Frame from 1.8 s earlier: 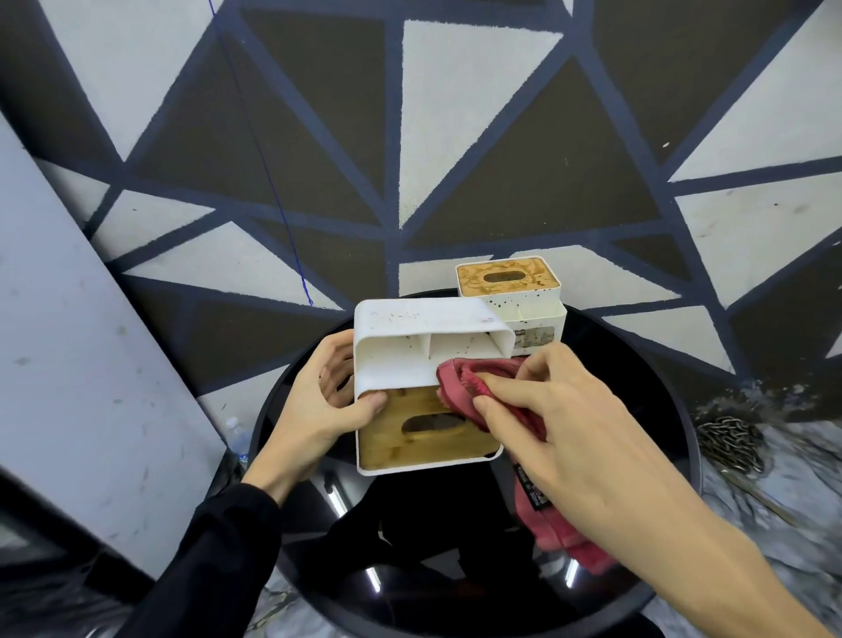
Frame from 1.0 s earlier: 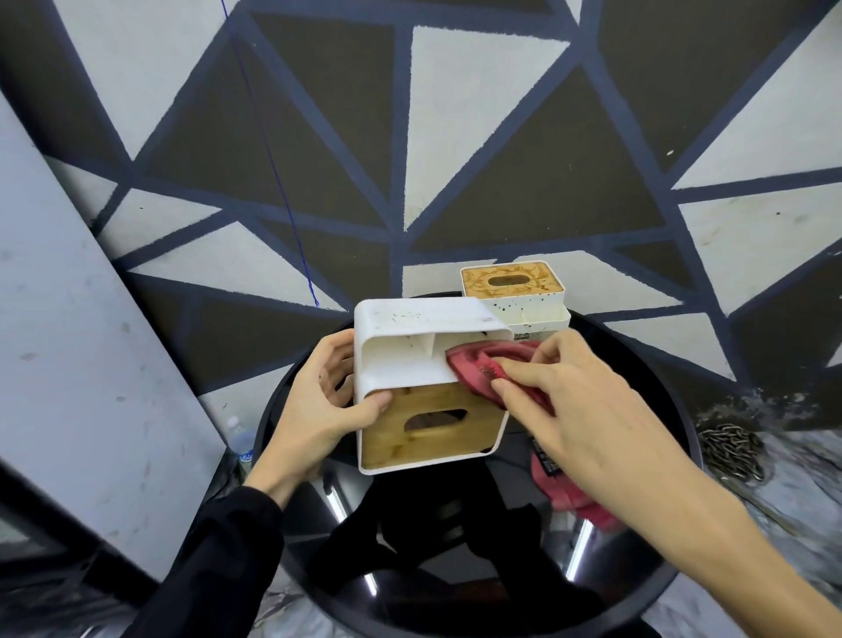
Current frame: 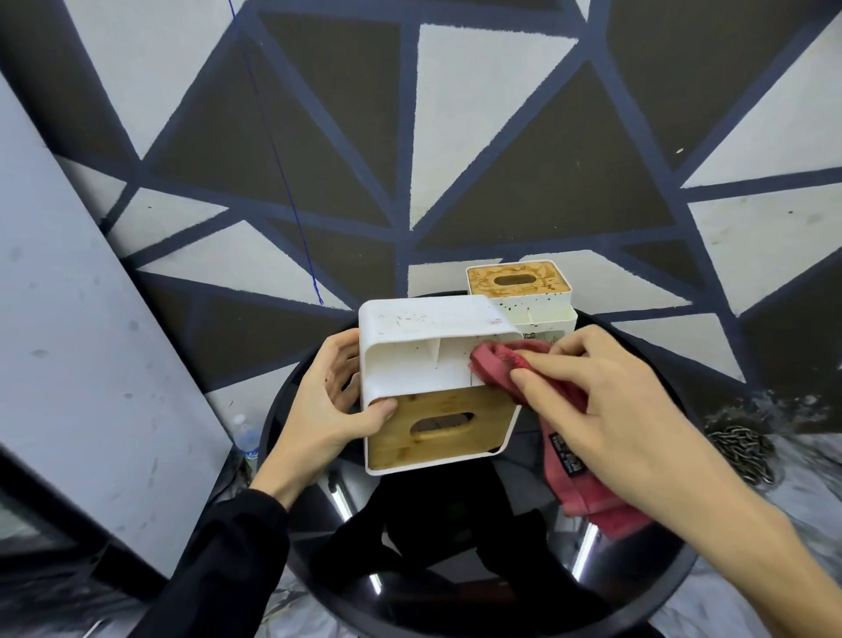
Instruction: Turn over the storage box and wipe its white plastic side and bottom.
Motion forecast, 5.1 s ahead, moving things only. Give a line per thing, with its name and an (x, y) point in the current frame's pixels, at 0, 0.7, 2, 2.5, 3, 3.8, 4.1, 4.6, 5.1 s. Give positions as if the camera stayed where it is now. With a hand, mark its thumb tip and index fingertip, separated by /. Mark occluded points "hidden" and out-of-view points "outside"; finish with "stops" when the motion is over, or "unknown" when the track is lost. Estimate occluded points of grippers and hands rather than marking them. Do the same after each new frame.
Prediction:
white storage box with bamboo lid: (439, 384) (457, 411) (442, 402) (441, 381) (440, 385) (470, 400) (463, 409) (458, 397) (462, 380)
red cleaning cloth: (555, 431) (509, 344) (579, 366) (568, 396) (559, 383) (554, 370) (553, 381) (558, 424) (548, 420)
left hand: (395, 404)/(377, 337) (402, 424)/(402, 354) (382, 416)/(382, 352) (397, 397)/(376, 342) (394, 409)/(373, 349) (430, 364)/(434, 309) (454, 324)/(462, 299) (476, 414)/(456, 338) (494, 460)/(452, 315)
right hand: (525, 380)/(500, 358) (475, 337)/(448, 332) (550, 338)/(526, 320) (548, 363)/(520, 311) (504, 415)/(509, 313) (504, 426)/(503, 317) (489, 424)/(502, 324) (474, 375)/(513, 353) (510, 315)/(507, 353)

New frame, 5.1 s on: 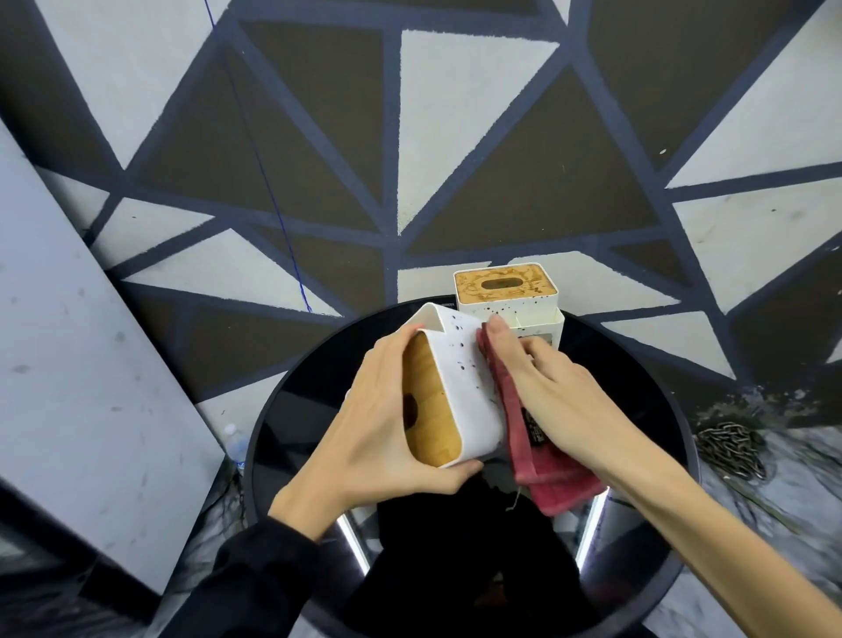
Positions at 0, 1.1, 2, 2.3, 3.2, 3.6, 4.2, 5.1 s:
white storage box with bamboo lid: (445, 388) (418, 389) (428, 392) (440, 397) (427, 399) (414, 395) (418, 402) (421, 399)
red cleaning cloth: (531, 428) (484, 432) (508, 458) (513, 415) (492, 389) (498, 459) (491, 397) (482, 382)
left hand: (478, 469)/(434, 323) (433, 447)/(401, 322) (443, 453)/(415, 325) (447, 458)/(417, 327) (434, 457)/(406, 328) (423, 458)/(393, 329) (430, 456)/(400, 331) (427, 462)/(399, 330)
right hand: (490, 323)/(491, 359) (460, 401)/(445, 361) (495, 442)/(478, 391) (485, 372)/(474, 340) (463, 338)/(452, 312) (481, 445)/(464, 395) (463, 349)/(448, 325) (450, 331)/(437, 313)

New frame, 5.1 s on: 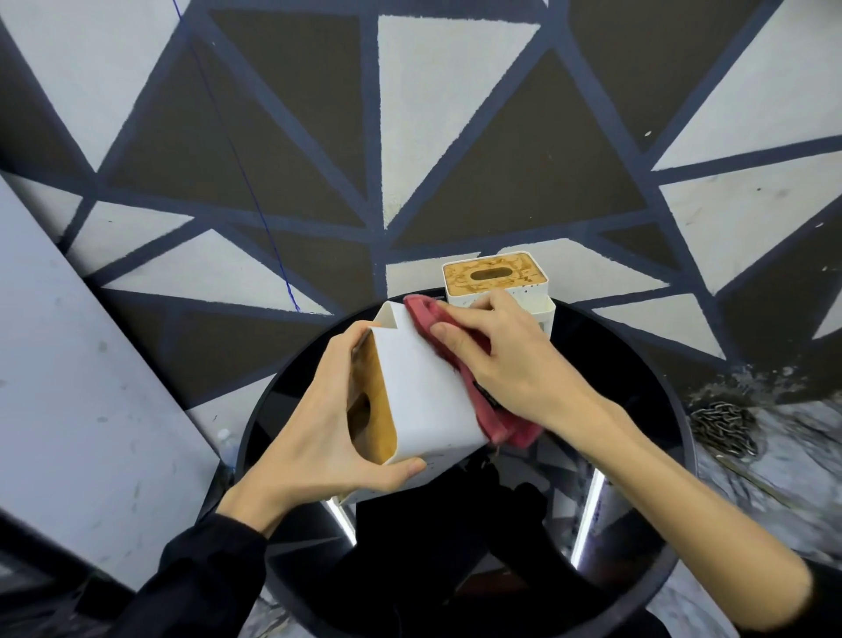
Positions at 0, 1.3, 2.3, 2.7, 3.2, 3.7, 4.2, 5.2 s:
white storage box with bamboo lid: (412, 396) (408, 397) (403, 410) (399, 420) (404, 421) (410, 417) (415, 412) (408, 400)
red cleaning cloth: (474, 376) (466, 430) (505, 446) (500, 437) (506, 423) (511, 414) (516, 408) (509, 421)
left hand: (421, 461)/(385, 326) (425, 455)/(386, 322) (407, 417)/(354, 313) (406, 395)/(367, 321) (399, 428)/(366, 312) (410, 439)/(361, 311) (417, 524)/(387, 325) (402, 487)/(389, 421)
right hand: (438, 325)/(425, 307) (441, 408)/(425, 363) (496, 377)/(465, 389) (474, 368)/(459, 361) (483, 356)/(472, 377) (484, 344)/(470, 367) (485, 336)/(478, 369) (489, 348)/(480, 382)

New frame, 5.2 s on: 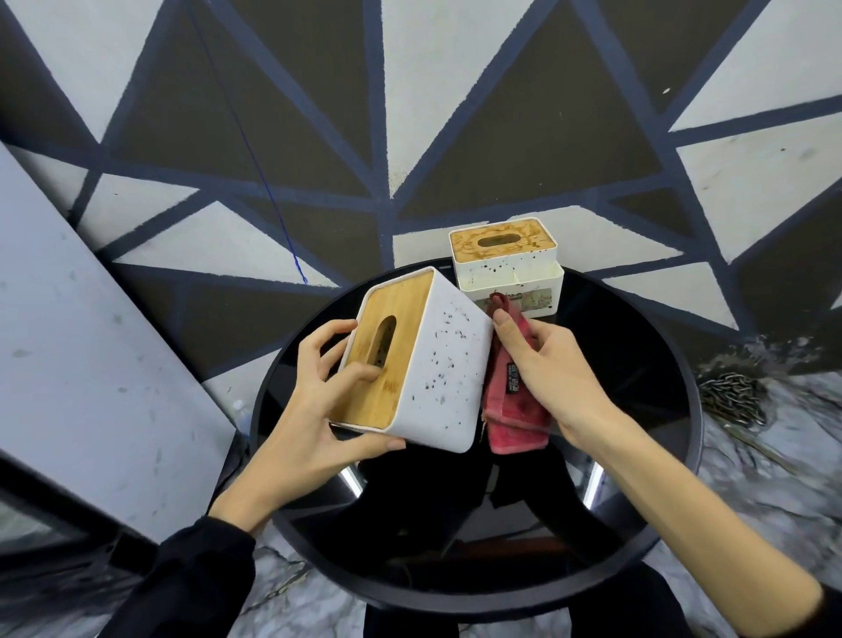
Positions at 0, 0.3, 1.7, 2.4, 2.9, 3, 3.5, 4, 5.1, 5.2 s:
white storage box with bamboo lid: (414, 360) (408, 359) (416, 373) (409, 369) (410, 376) (410, 377) (406, 381) (418, 385) stops
red cleaning cloth: (514, 381) (491, 404) (479, 402) (469, 403) (468, 438) (472, 432) (477, 430) (481, 440) (484, 451) (481, 431)
left hand: (410, 441)/(396, 379) (394, 405)/(385, 370) (404, 396)/(401, 373) (399, 393)/(397, 364) (392, 398)/(389, 351) (393, 397)/(391, 357) (401, 408)/(400, 363) (422, 374)/(413, 335) (468, 443)/(449, 334) (466, 443)/(450, 334)
right hand: (496, 309)/(487, 344) (496, 348)/(476, 337) (480, 349)/(473, 322) (463, 352)/(452, 330) (462, 396)/(454, 362) (467, 385)/(457, 354) (472, 372)/(453, 376) (488, 378)/(465, 380) (478, 386)/(456, 381) (479, 374)/(458, 364)

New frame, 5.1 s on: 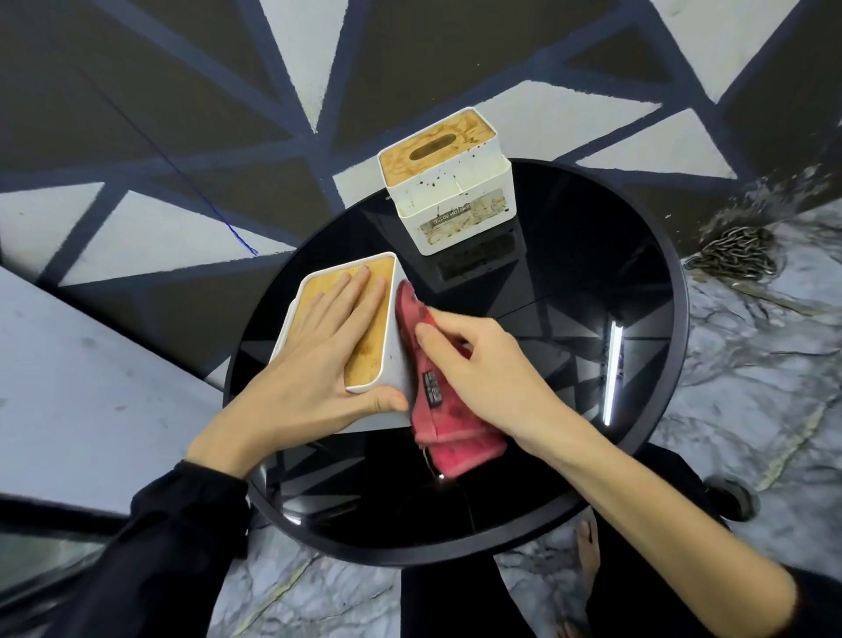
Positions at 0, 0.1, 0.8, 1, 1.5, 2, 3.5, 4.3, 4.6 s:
red cleaning cloth: (445, 392) (439, 371) (436, 437) (440, 437) (447, 474) (456, 340) (434, 361) (447, 378) (448, 380)
right hand: (421, 325)/(399, 324) (421, 310)/(399, 305) (412, 371)/(386, 357) (415, 366)/(390, 357) (416, 386)/(412, 435) (420, 289)/(426, 322) (404, 314)/(409, 249) (405, 320)/(398, 264) (406, 321)/(398, 272)

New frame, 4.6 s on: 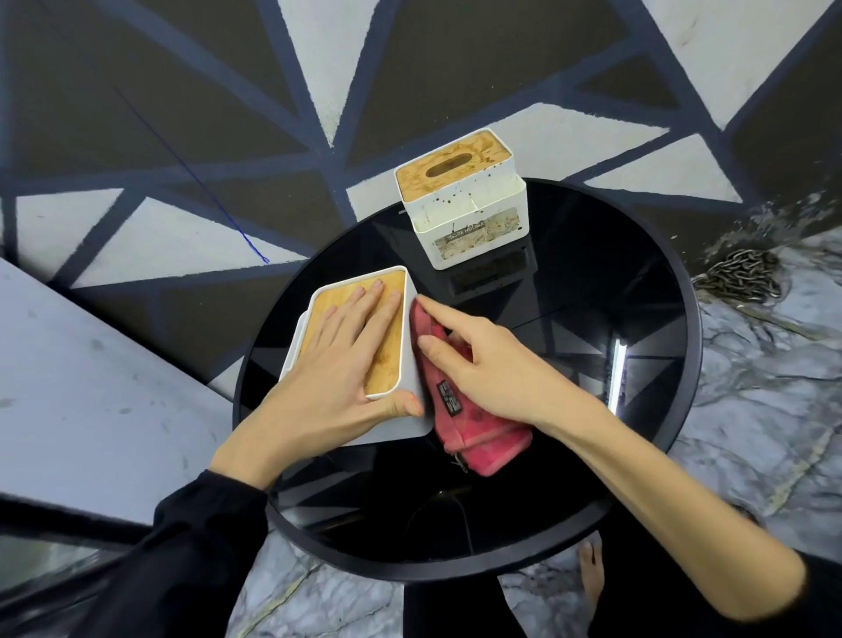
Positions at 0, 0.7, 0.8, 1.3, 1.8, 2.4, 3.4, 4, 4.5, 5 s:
white storage box with bamboo lid: (359, 355) (359, 357) (359, 357) (350, 361) (347, 358) (351, 353) (356, 350) (356, 350) (353, 346) (365, 338)
red cleaning cloth: (463, 395) (464, 445) (467, 454) (474, 434) (467, 435) (459, 404) (461, 366) (455, 378) (466, 428) (475, 402)
left hand: (421, 398)/(394, 287) (422, 396)/(394, 288) (423, 393)/(393, 286) (353, 282)/(348, 261) (350, 396)/(352, 338) (390, 357)/(367, 334) (373, 352)/(376, 311) (382, 349)/(378, 309) (402, 327)/(379, 310) (342, 312)/(352, 295)
right hand: (423, 335)/(416, 287) (423, 376)/(415, 316) (424, 381)/(415, 322) (436, 357)/(430, 308) (431, 358)/(428, 310) (435, 335)/(437, 291) (437, 305)/(442, 268) (431, 317)/(437, 276) (434, 352)/(434, 307) (453, 331)/(463, 287)

